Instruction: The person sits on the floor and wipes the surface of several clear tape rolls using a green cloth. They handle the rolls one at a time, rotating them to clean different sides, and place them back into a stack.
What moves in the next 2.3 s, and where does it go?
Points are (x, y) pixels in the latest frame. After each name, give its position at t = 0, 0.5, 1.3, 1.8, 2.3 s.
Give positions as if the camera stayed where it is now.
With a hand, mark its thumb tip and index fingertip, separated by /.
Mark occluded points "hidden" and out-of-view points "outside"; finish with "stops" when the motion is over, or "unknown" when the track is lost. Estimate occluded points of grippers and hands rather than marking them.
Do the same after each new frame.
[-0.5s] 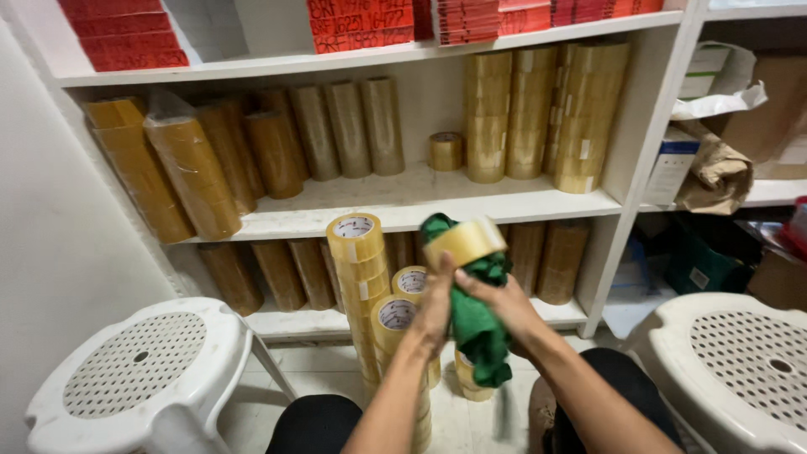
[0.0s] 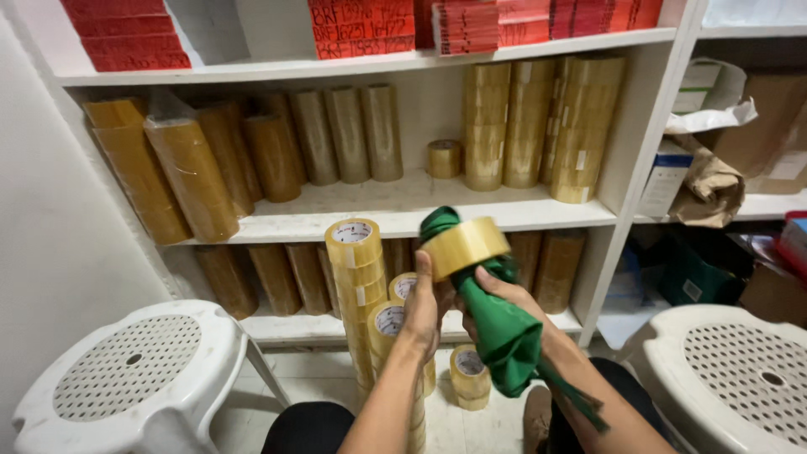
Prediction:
clear tape roll: (465, 245) (487, 237) (476, 243) (468, 246) (372, 225)
green cloth: (494, 318) (485, 302) (474, 307) (473, 316) (467, 316)
left hand: (426, 245)/(451, 254) (442, 258)/(451, 266) (433, 248)/(436, 257) (469, 254)/(450, 258) (370, 238)/(352, 237)
right hand: (470, 272)/(462, 296) (463, 265)/(478, 258) (444, 272)/(462, 269) (444, 281)/(453, 275) (452, 327)/(451, 308)

